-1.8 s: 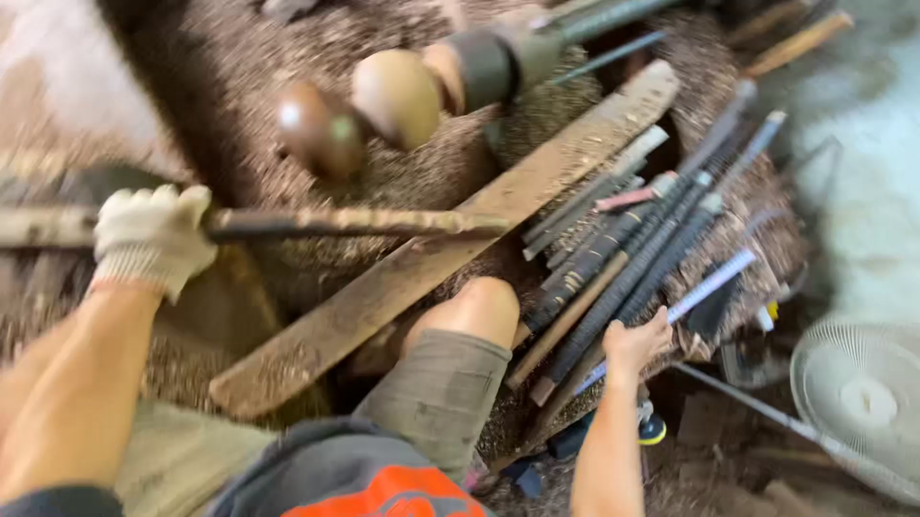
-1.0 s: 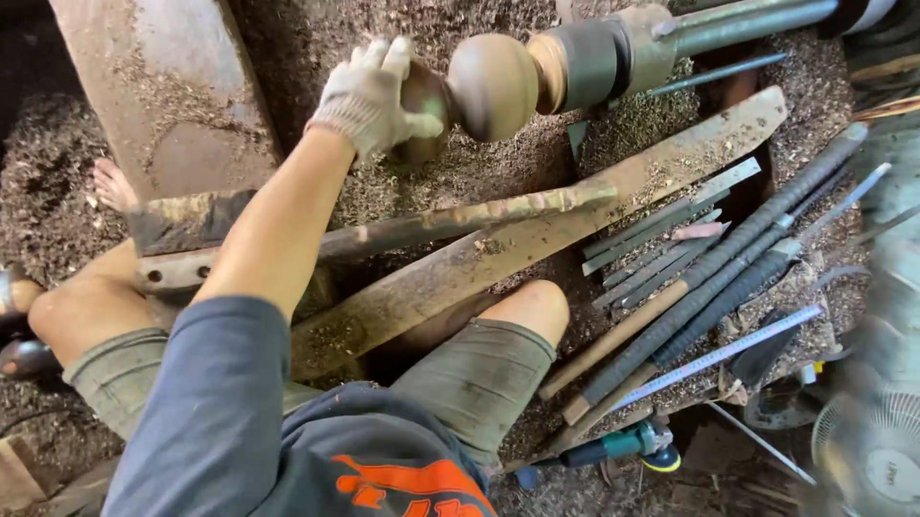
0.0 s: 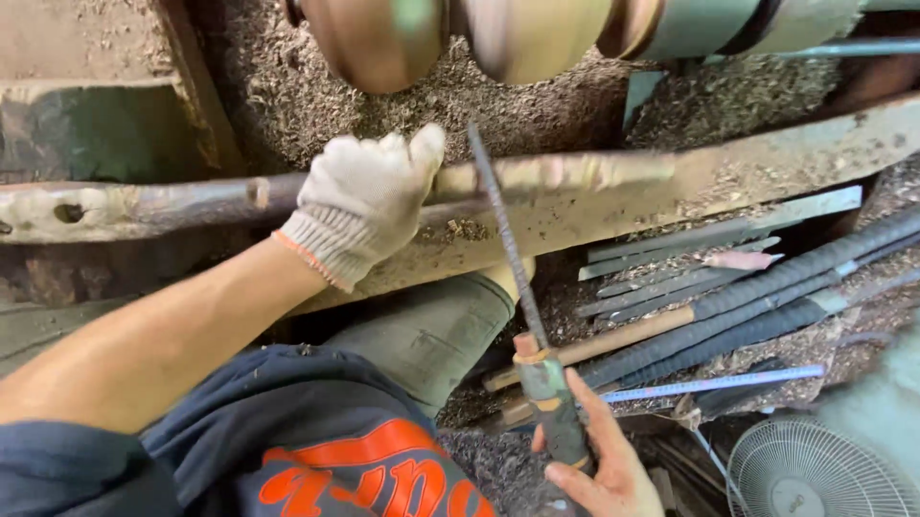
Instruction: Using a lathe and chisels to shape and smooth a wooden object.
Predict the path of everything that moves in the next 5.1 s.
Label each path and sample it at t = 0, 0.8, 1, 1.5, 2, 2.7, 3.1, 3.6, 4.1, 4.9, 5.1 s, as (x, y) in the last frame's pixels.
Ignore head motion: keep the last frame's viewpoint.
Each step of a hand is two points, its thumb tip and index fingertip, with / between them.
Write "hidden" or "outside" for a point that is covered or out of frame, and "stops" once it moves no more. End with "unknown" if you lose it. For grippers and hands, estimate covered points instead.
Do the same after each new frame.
long chisel with black wrapped handle: (538, 366) (542, 320) (538, 314) (541, 304) (544, 299) (539, 292) (541, 289) (533, 287) (535, 287) stops
notched wooden tool rest bar: (295, 195) (333, 187) stops
left hand: (427, 173)/(408, 166) (512, 151)/(529, 99) (505, 144)/(498, 125) (501, 159)/(500, 130) (497, 170)/(500, 144) (496, 171)/(504, 143) (495, 181)/(500, 142) (489, 184)/(500, 142) (488, 184)/(493, 149) (493, 172)/(499, 147) (493, 169)/(495, 142)
right hand: (552, 473)/(572, 379) (562, 455)/(581, 356) (555, 433)/(574, 340) (560, 420)/(574, 328) (561, 408)/(578, 325) (555, 401)/(563, 316) (558, 397)/(555, 322) (546, 395)/(551, 316) (553, 395)/(551, 317) (558, 402)/(557, 322) (555, 402)/(555, 325)

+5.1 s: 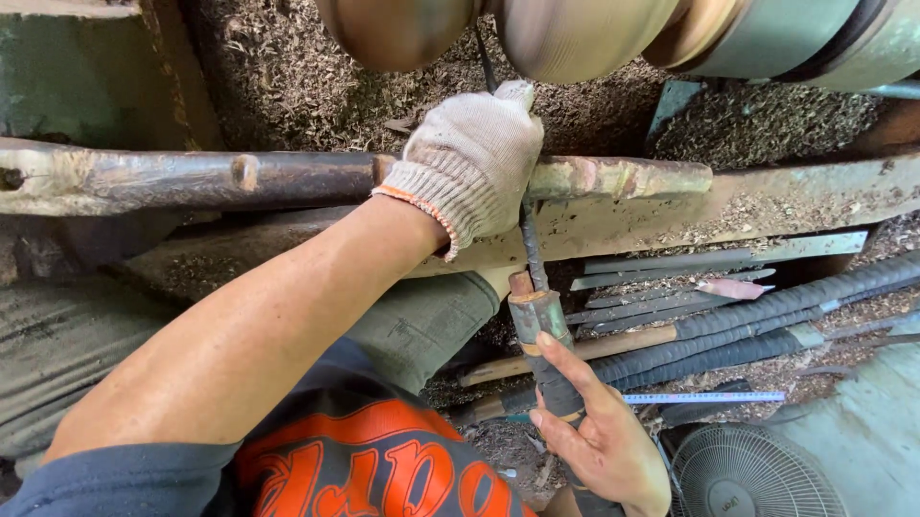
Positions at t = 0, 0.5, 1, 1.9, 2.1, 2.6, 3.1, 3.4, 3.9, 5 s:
long chisel with black wrapped handle: (535, 306) (534, 304) (530, 304) (509, 393) (516, 387) (517, 350) (518, 321) (521, 325) (522, 316) (522, 311)
notched wooden tool rest bar: (322, 177) (322, 177) (322, 177) (295, 195) (293, 187) (296, 154) stops
left hand: (501, 173)/(506, 143) (496, 183)/(497, 146) (498, 176)/(497, 137) (183, 188)/(189, 135) (177, 153)/(172, 138) (501, 168)/(525, 142) (495, 147)/(502, 132) (506, 148)/(494, 140) (492, 156)/(485, 135) (489, 157)/(481, 124)
right hand: (538, 421)/(544, 341) (539, 417)/(544, 336) (535, 417)/(540, 336) (508, 505)/(517, 422) (515, 500)/(532, 412) (517, 466)/(543, 359) (528, 451)/(541, 339) (528, 447)/(539, 342) (534, 435)/(541, 346) (529, 426)/(534, 339)

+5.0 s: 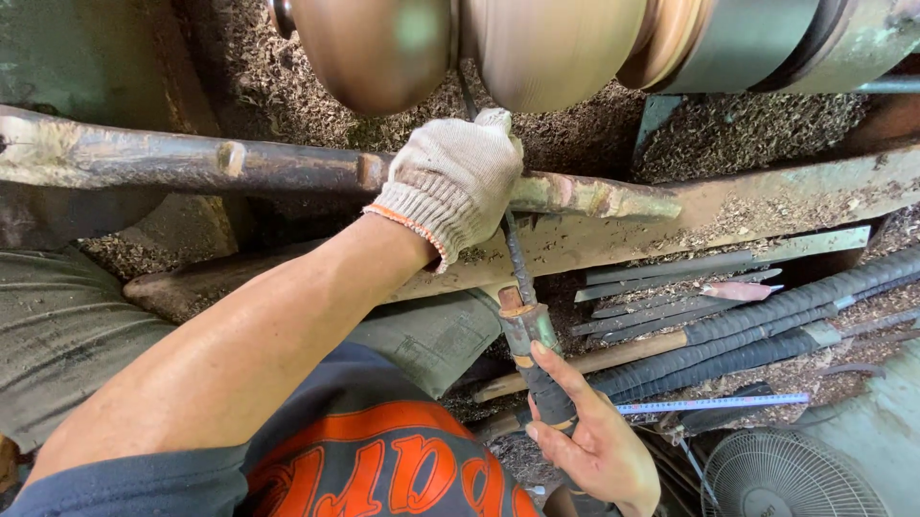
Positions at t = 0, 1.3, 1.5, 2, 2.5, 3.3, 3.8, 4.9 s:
long chisel with black wrapped handle: (523, 320) (510, 319) (508, 317) (505, 315) (504, 314) (500, 314) stops
left hand: (488, 169)/(480, 137) (506, 152)/(491, 151) (494, 165)/(489, 149) (487, 175)/(486, 151) (493, 164)/(492, 145) (510, 159)/(487, 157) (508, 161)/(492, 150) (501, 160)/(493, 151)
right hand: (533, 437)/(538, 349) (508, 434)/(521, 345) (506, 431)/(518, 342) (505, 427)/(517, 338) (503, 424)/(514, 338) (498, 424)/(510, 336) (497, 417)/(507, 338) (494, 414)/(507, 332)

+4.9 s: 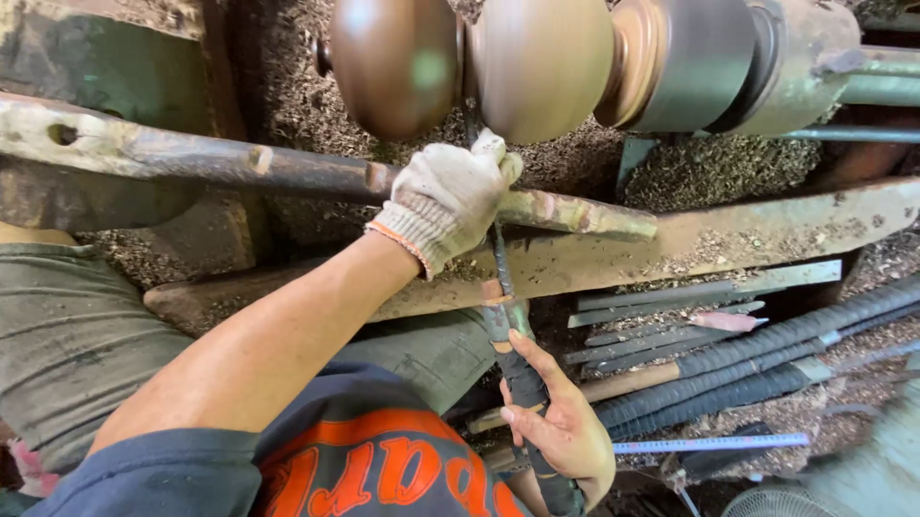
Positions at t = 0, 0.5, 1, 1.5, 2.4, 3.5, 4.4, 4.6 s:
long chisel with black wrapped handle: (505, 312) (498, 310) (497, 307) (502, 303) (501, 308) hidden hidden (718, 453)
dark polished round wooden piece: (395, 63) (395, 63) (395, 63) (419, 63) (410, 50) outside outside outside
left hand: (505, 173)/(498, 166) (509, 166)/(489, 163) (501, 178)/(496, 170) outside/(300, 28) outside outside outside outside

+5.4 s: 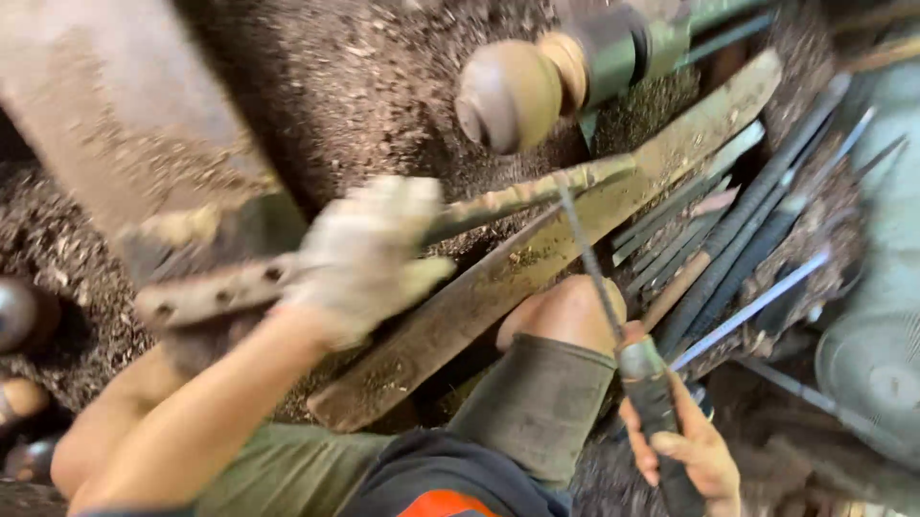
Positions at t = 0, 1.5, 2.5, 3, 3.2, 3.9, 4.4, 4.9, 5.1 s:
long chisel with black wrapped handle: (638, 359) (566, 298) (563, 291) (565, 290) (564, 288) (561, 303) stops
notched wooden tool rest bar: (395, 241) (385, 269) stops
left hand: (435, 254)/(412, 198) (511, 218)/(511, 198) (506, 224)/(500, 207) (509, 225)/(500, 207) (506, 223)/(498, 210) (499, 230)/(492, 213) (507, 229)/(500, 205) stops
right hand: (665, 432)/(640, 361) (579, 388)/(591, 309) (581, 378)/(588, 305) (581, 375)/(588, 300) (584, 374)/(592, 291) (576, 390)/(588, 315) stops

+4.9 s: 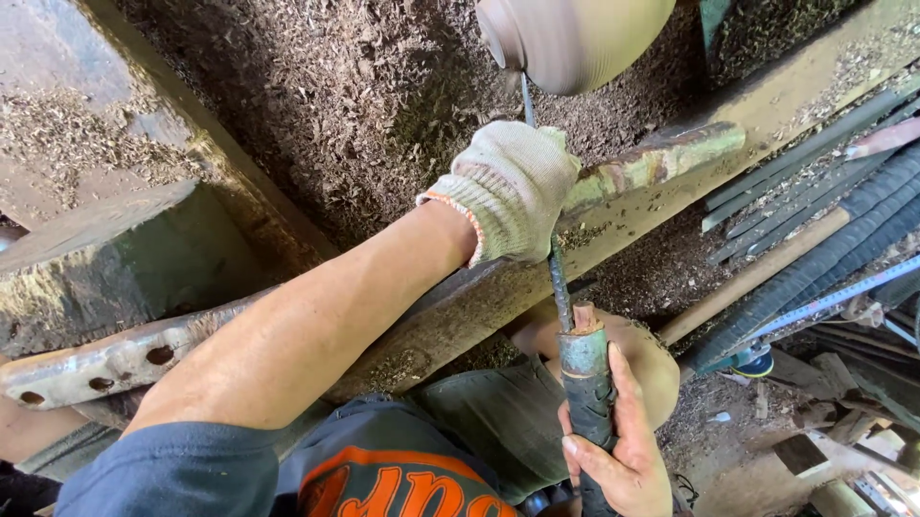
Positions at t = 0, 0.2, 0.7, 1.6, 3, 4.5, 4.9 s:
right hand: (573, 442)/(614, 346) (576, 441)/(619, 341) (575, 437)/(618, 344) (582, 433)/(621, 337) (583, 429)/(624, 337) (591, 426)/(628, 329) (589, 424)/(626, 328)

